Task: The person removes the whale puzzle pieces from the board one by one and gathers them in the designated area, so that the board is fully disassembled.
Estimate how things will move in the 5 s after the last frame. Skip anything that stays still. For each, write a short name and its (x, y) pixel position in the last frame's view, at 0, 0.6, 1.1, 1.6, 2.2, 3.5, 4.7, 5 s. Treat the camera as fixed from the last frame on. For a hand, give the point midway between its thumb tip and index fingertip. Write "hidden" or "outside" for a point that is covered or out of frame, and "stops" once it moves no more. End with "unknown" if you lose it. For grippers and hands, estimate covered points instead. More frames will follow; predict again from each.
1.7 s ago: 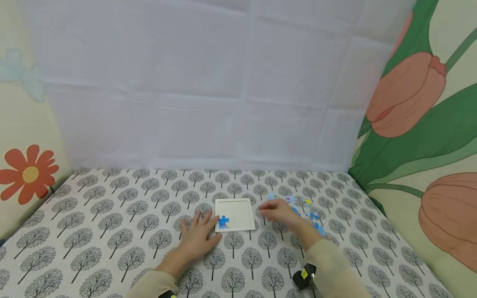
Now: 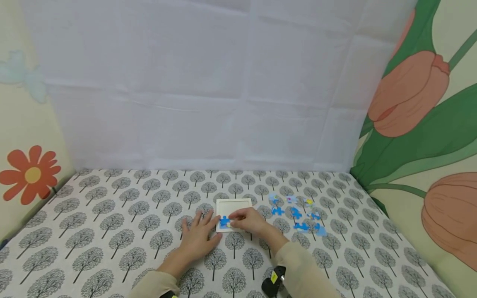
blue and white puzzle piece: (224, 222) (225, 222) (225, 221) (225, 222) (225, 221) (231, 217) (260, 208) (270, 204)
right hand: (214, 219) (214, 219) (214, 218) (214, 217) (213, 218) (218, 212) (247, 204) (257, 200)

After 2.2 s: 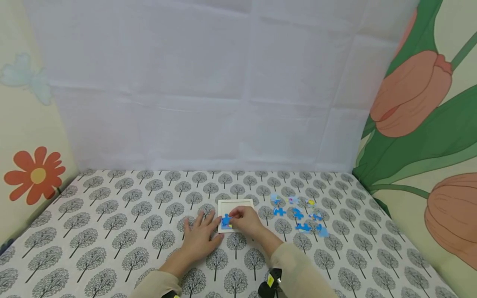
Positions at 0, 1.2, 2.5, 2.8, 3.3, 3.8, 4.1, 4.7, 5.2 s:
blue and white puzzle piece: (227, 221) (232, 218) (262, 209) (271, 204) (279, 205) (280, 213) (281, 215) (282, 221) (281, 223)
right hand: (214, 218) (220, 213) (249, 204) (258, 201) (266, 203) (266, 210) (267, 212) (268, 216) (267, 218)

